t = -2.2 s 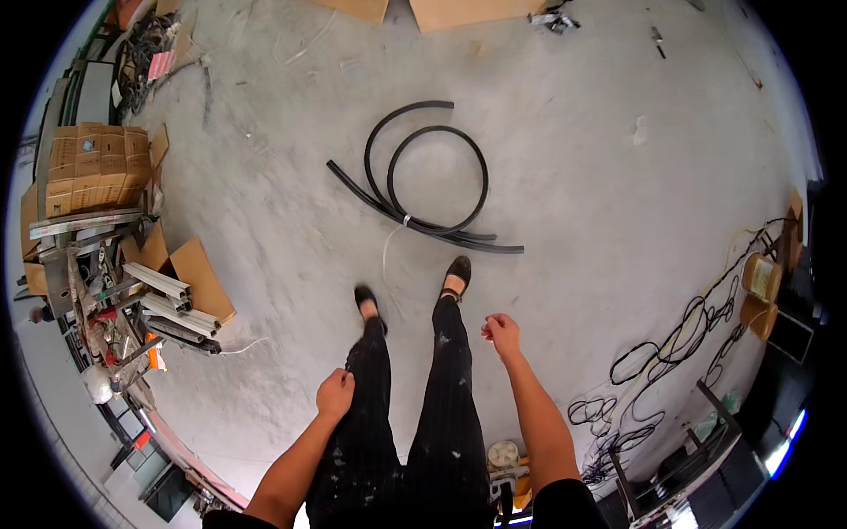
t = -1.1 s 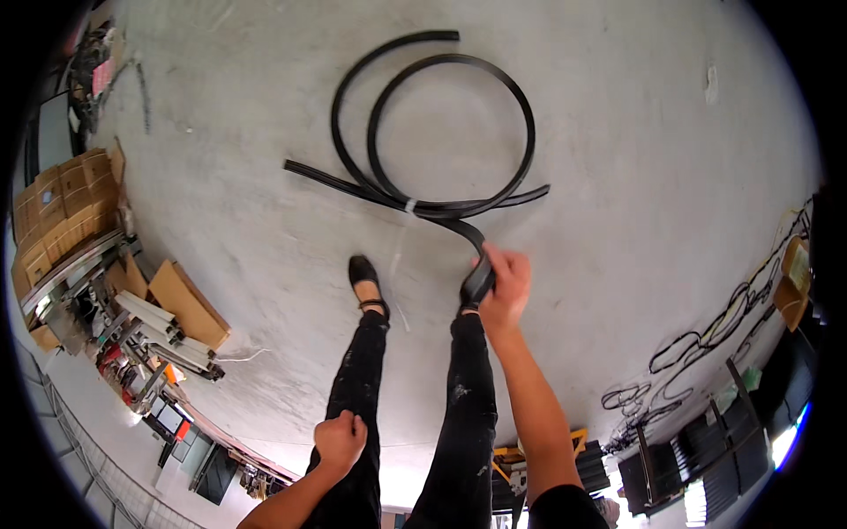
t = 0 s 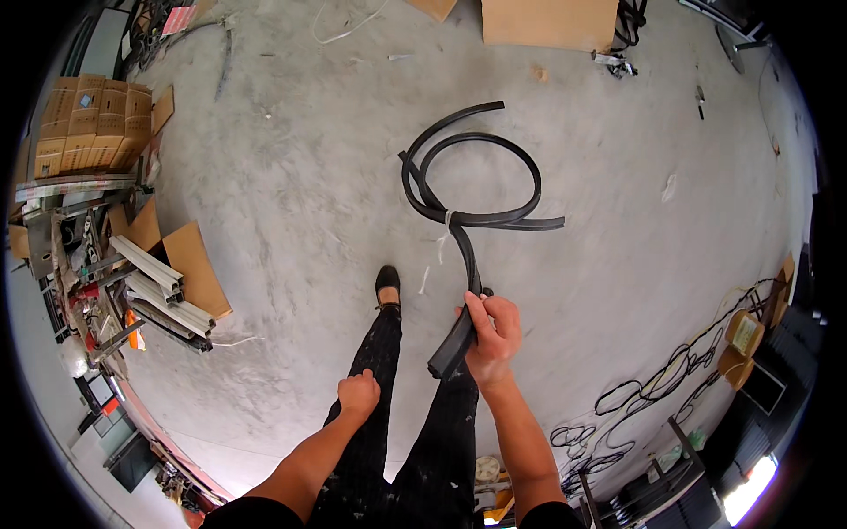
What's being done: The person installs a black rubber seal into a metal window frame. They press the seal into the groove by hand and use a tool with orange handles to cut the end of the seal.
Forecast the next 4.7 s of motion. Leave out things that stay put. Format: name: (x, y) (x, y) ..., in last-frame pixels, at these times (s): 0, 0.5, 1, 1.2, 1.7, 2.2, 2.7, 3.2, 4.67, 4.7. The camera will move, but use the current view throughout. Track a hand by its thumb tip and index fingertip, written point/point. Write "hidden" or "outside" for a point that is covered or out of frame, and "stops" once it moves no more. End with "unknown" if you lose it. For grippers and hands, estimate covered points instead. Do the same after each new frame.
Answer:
tied bundle of thick black rubber strips: (455, 217) (472, 218) (494, 276) (471, 292) (439, 306) (444, 287) (430, 302) (415, 320) (289, 411) (279, 417)
left hand: (372, 380)/(367, 383) (388, 364)/(385, 363) (485, 323)/(491, 295) (493, 326)/(495, 300) (447, 344)/(443, 315) (421, 383)/(422, 346) (396, 360)/(393, 332) (340, 397)/(343, 374) (322, 343)/(348, 348) (315, 337)/(342, 342)
right hand: (466, 312)/(471, 297) (503, 322)/(520, 301) (523, 340)/(505, 332) (492, 357)/(473, 359) (448, 376)/(436, 375) (416, 393)/(429, 383) (401, 384)/(414, 381) (357, 416)/(377, 409) unknown

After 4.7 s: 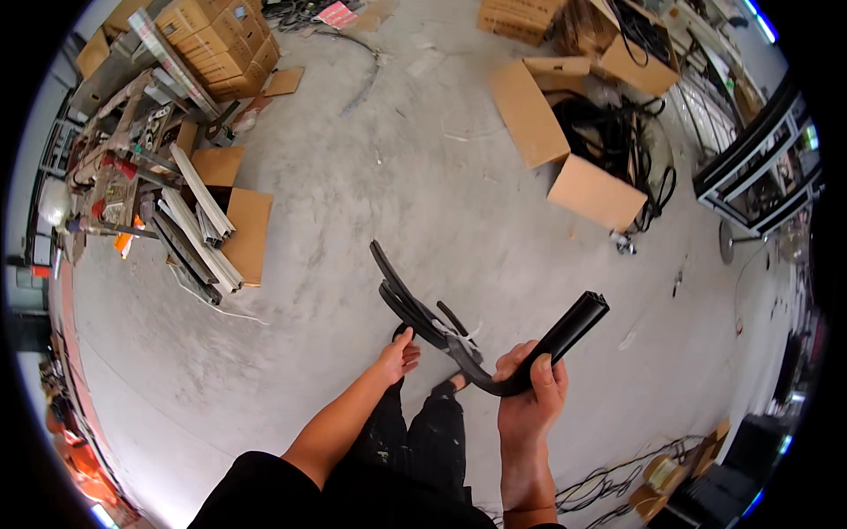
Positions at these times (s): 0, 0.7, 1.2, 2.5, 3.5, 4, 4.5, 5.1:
tied bundle of thick black rubber strips: (458, 346) (472, 335) (484, 334) (454, 359) (503, 391) (487, 392) (481, 391) (513, 387)
left hand: (409, 332)/(414, 345) (464, 300)/(461, 297) (496, 307)/(504, 312) (332, 295)/(341, 297) (522, 426)/(524, 384) (508, 381)/(485, 361) (475, 355)/(459, 343) (534, 373)/(527, 364)
right hand: (546, 359)/(526, 353) (528, 311)/(567, 238) (489, 364)/(510, 329) (500, 404)/(508, 383) (503, 418)/(514, 401) (504, 425)/(511, 409) (499, 425)/(502, 407) (492, 422)/(502, 409)

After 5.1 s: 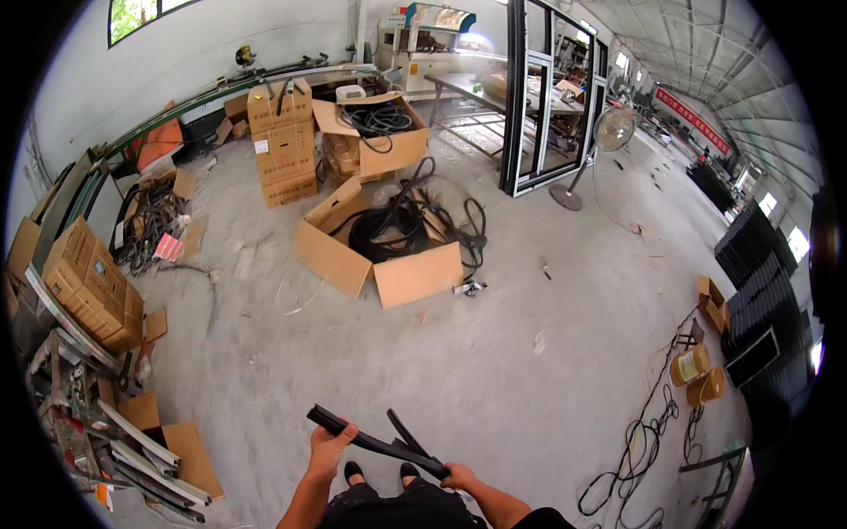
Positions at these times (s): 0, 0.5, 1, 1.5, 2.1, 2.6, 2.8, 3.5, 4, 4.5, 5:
tied bundle of thick black rubber strips: (401, 451) (417, 437) (419, 439) (422, 453) (403, 429) (363, 471) (349, 495) (308, 456) (318, 455) (314, 463) (314, 463)
left hand: (355, 428)/(349, 426) (375, 426)/(370, 423) (368, 440)/(361, 437) (386, 468)/(381, 461) (356, 483)/(354, 482) outside outside unknown
right hand: (440, 486)/(443, 472) (450, 482)/(456, 469) (454, 479)/(458, 467) (467, 483)/(468, 473) (459, 463)/(458, 460) (412, 511)/(399, 499) outside outside/(304, 525) outside/(291, 528) outside outside

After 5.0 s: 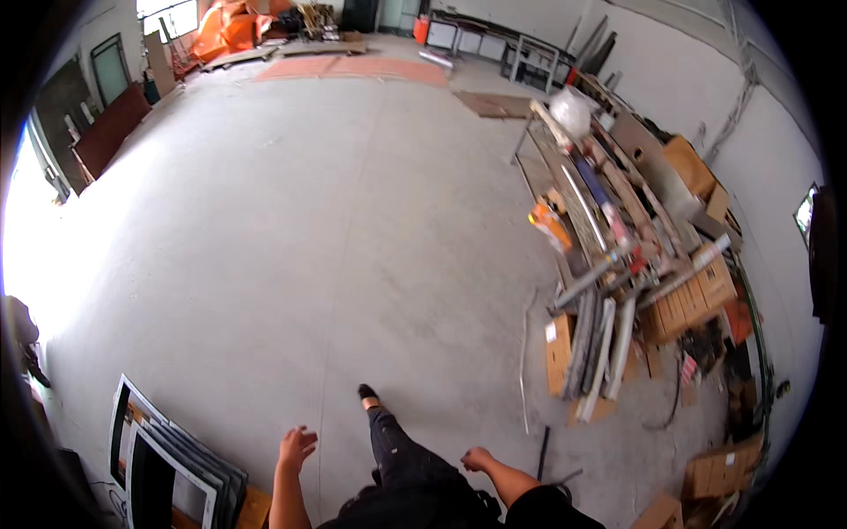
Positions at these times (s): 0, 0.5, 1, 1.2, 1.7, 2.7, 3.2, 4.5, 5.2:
left hand: (296, 431)/(304, 430) (243, 445)/(251, 448) (169, 387)/(177, 390) (142, 364)/(148, 366) (118, 376)/(121, 374) (77, 402)/(78, 399) (68, 420)/(69, 418) unknown
right hand: (459, 459)/(463, 462) (324, 286)/(325, 287) (235, 295)/(237, 295) (200, 294)/(204, 295) (107, 256)/(108, 258) (68, 316)/(69, 315) unknown

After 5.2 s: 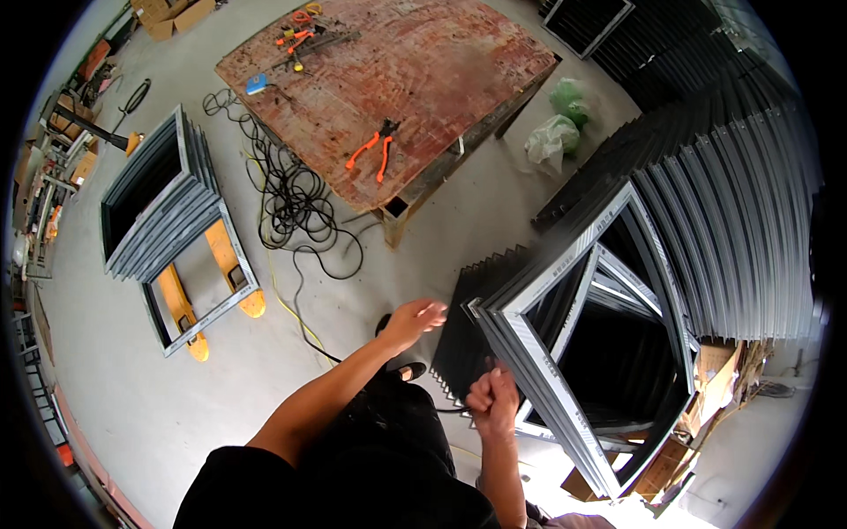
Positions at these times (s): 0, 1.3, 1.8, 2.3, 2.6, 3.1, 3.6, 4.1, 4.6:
long thin black rubber seal: (331, 354) (468, 359) (477, 346) (484, 333) (481, 332) (488, 341) (517, 413) (549, 431) (548, 425)
left hand: (435, 308)/(439, 312) (464, 302)/(462, 311) (462, 298)/(461, 310) (462, 296)/(463, 304) (462, 295)/(463, 304) (480, 319)/(473, 328) (476, 321)/(469, 329) (484, 332)/(476, 339) (491, 310)/(485, 315)
right hand: (495, 370)/(485, 361) (501, 355)/(493, 358) (499, 355)/(488, 363) (500, 356)/(502, 356) (496, 358)/(496, 362) (494, 355)/(492, 357) (541, 491)/(539, 478) (621, 468)/(623, 464) (599, 456)/(595, 465)

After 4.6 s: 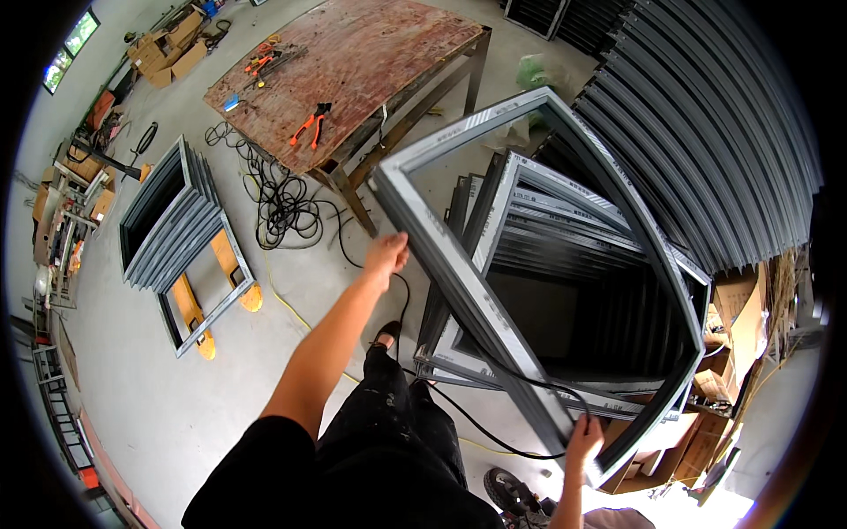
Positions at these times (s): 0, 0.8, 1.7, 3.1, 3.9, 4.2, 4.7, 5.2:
dark metal window frame with white tape: (545, 271) (531, 238) (540, 257) (555, 297) (559, 329) (554, 323) (554, 321) (558, 330)
long thin black rubber seal: (496, 364) (463, 329) (466, 338) (480, 407) (476, 438) (474, 436) (474, 431) (478, 444)
left hand: (406, 233)/(405, 242) (422, 189)/(421, 200) (431, 225)/(430, 238) (449, 301)/(437, 288) (444, 359)/(434, 357) (459, 347)/(459, 364) (464, 367)/(462, 373) (473, 411)/(471, 412)
right hand: (585, 415)/(583, 427) (507, 420)/(520, 414) (504, 416)/(517, 405) (515, 494)/(523, 494) (496, 495)/(504, 498) (494, 495)/(498, 497) (488, 492)/(486, 494) (484, 491)/(492, 490)

